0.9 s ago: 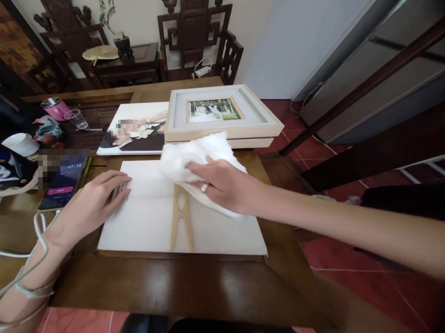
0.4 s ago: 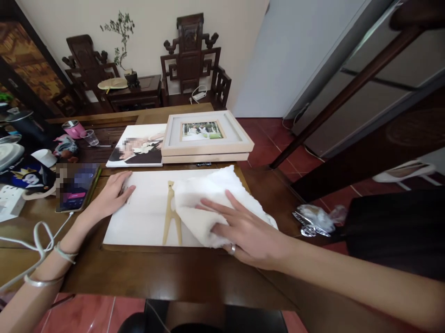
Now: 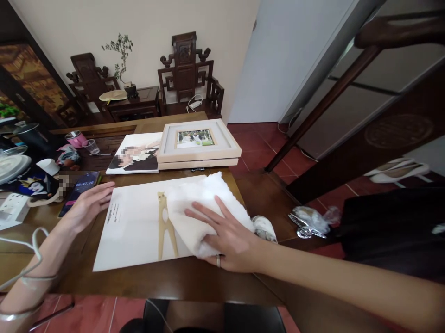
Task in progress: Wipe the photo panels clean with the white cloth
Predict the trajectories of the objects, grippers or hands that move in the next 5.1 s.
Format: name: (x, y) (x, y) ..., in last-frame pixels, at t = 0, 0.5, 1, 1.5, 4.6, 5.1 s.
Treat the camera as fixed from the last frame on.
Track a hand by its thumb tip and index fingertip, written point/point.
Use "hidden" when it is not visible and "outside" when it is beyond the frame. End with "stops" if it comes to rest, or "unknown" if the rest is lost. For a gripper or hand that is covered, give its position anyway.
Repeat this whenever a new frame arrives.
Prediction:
white cloth: (205, 211) (172, 236) (171, 232) (214, 233) (200, 230) (200, 230)
dark photo panel with white back and wooden stand: (165, 222) (128, 262) (119, 272) (119, 216) (114, 185) (112, 176)
left hand: (113, 189)/(117, 184) (18, 238)/(42, 206) outside unknown
right hand: (204, 254)/(200, 245) (173, 287)/(155, 290) (178, 319)/(138, 317) outside (125, 164)/(120, 154) (124, 177)/(121, 167)

